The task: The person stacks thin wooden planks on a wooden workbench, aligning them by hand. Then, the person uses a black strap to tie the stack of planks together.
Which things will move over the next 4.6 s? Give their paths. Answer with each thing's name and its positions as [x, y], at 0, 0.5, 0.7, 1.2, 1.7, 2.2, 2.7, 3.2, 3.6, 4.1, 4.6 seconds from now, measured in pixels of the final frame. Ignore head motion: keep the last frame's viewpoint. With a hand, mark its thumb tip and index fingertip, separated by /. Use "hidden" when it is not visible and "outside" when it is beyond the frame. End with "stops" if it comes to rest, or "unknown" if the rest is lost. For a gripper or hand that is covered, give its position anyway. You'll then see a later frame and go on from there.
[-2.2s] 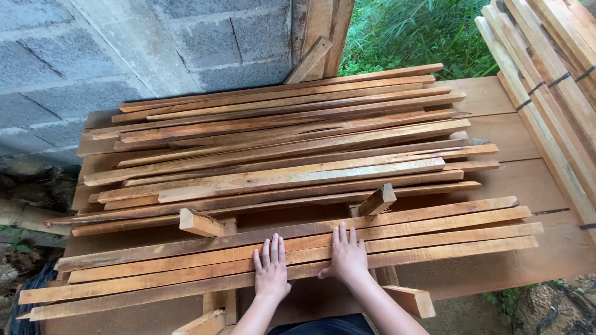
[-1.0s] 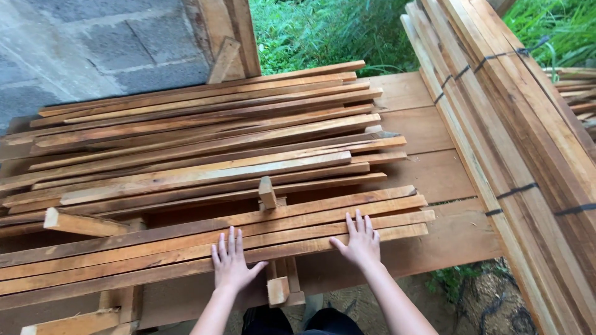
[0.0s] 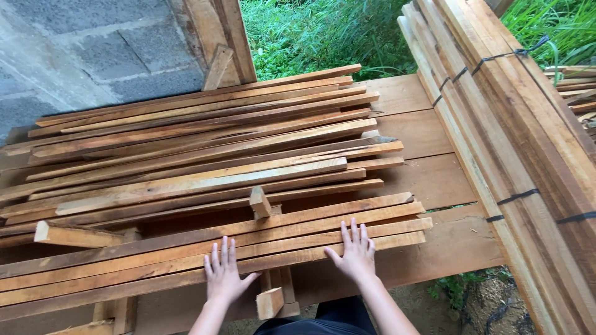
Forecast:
stack of thin wooden planks: [200, 263] [242, 253] [249, 248] [263, 248] [263, 248] [265, 244] [261, 242] [261, 238] [255, 243] [264, 237] [258, 240]
left hand: [258, 274]/[230, 239] [279, 237]/[254, 227] [351, 236]/[325, 206] [350, 257]/[340, 212] [356, 260]/[340, 214] [351, 258]/[337, 214] [352, 255]/[337, 211] [349, 260]/[342, 211] [350, 258]/[342, 210] [354, 256]/[345, 208] [350, 258]/[327, 215]
right hand: [326, 249]/[345, 223] [379, 240]/[379, 225] [427, 224]/[427, 218] [431, 218]/[436, 216] [413, 221]/[419, 218] [399, 225]/[395, 222] [433, 195]/[432, 196] [385, 205]/[391, 210] [415, 197]/[427, 195] [406, 192]/[422, 196] [371, 203]/[384, 205]

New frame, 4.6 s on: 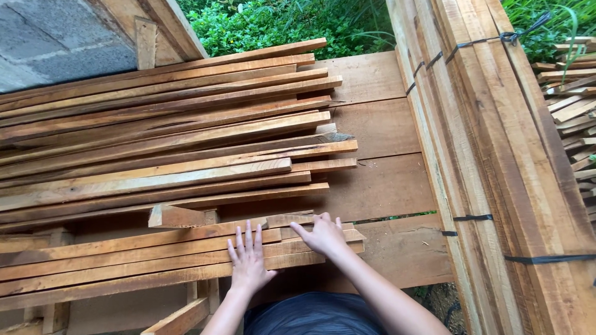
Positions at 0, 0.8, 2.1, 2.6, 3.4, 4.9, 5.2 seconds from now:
stack of thin wooden planks: [158, 262] [161, 265] [165, 269] [163, 265] [166, 266] [166, 255] [172, 256]
left hand: [278, 273]/[256, 226] [279, 272]/[260, 227] [307, 261]/[312, 231] [310, 265]/[312, 231] [311, 268]/[314, 233] [323, 263]/[315, 224] [329, 251]/[317, 214]
right hand: [291, 223]/[315, 220] [334, 235]/[351, 231] [327, 252]/[327, 252] [352, 247]/[350, 243] [357, 250]/[356, 224] [319, 216]/[315, 215] [337, 218]/[334, 218]

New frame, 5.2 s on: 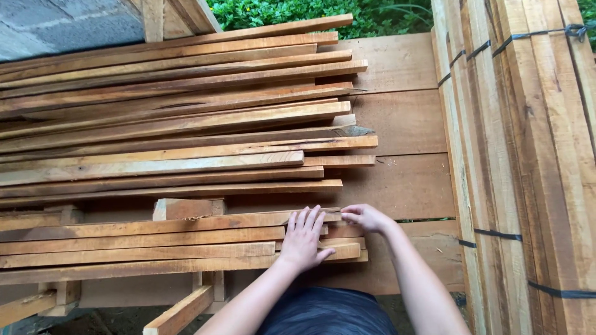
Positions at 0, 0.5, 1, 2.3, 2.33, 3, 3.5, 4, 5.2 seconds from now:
stack of thin wooden planks: [170, 249] [173, 251] [171, 245] [162, 256] [162, 257] [173, 259] [174, 257] [176, 254] [178, 259]
left hand: [332, 253]/[322, 213] [334, 235]/[327, 205] [335, 232]/[329, 203] [313, 234]/[299, 207] [313, 234]/[299, 207] [316, 232]/[302, 211] [319, 229]/[310, 213] [323, 226]/[314, 213] [320, 214]/[314, 210]
right hand: [343, 216]/[339, 215] [357, 213]/[352, 212] [357, 210]/[353, 210] [355, 215]/[359, 205] [354, 214]/[359, 204] [350, 210]/[348, 210] [353, 212]/[350, 215] [363, 198]/[345, 208] [316, 230]/[326, 225]

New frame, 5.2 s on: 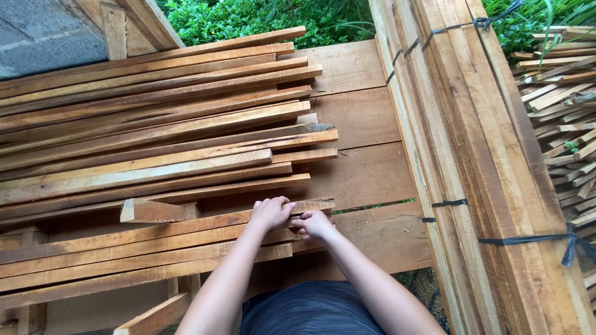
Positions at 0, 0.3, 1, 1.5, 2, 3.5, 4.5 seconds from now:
right hand: [290, 223]/[301, 220] [293, 224]/[299, 219] [329, 216]/[334, 212] [333, 217]/[341, 211] [340, 180]/[320, 190] [284, 234]/[290, 238] [340, 190]/[322, 204]

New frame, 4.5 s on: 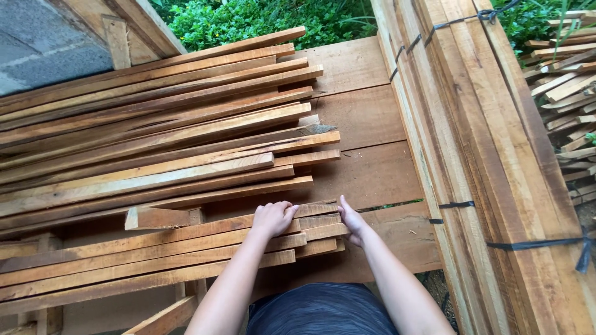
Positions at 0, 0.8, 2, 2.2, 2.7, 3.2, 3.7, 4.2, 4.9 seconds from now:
right hand: [343, 193]/[326, 207] [341, 231]/[341, 225] [330, 233]/[330, 229] [331, 233]/[331, 229] [337, 220]/[339, 225] [327, 241]/[334, 242] [339, 238]/[346, 235] [353, 219]/[346, 215] [326, 206]/[327, 202]

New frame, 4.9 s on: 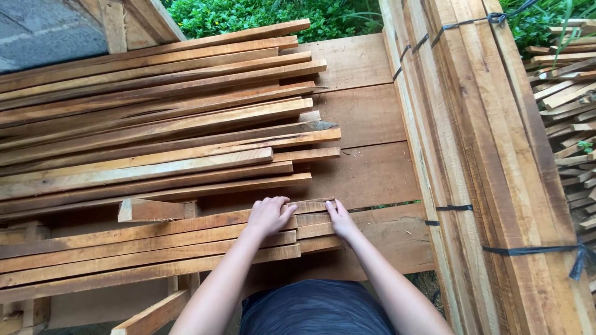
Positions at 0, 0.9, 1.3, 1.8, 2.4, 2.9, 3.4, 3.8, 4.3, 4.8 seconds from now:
left hand: [292, 207]/[287, 200] [285, 245]/[269, 203] [279, 226]/[274, 205] [286, 225]/[280, 203] [295, 229]/[286, 206] [296, 230]/[286, 205] [296, 230]/[286, 205] [297, 231]/[285, 205] [295, 227]/[286, 206] [296, 225]/[288, 203]
right hand: [325, 204]/[326, 199] [288, 224]/[291, 202] [289, 232]/[285, 204] [342, 224]/[336, 200] [332, 177]/[330, 189] [322, 178]/[315, 189] [352, 174]/[345, 181] [339, 177]/[322, 188] [295, 231]/[298, 215] [304, 259]/[296, 230]

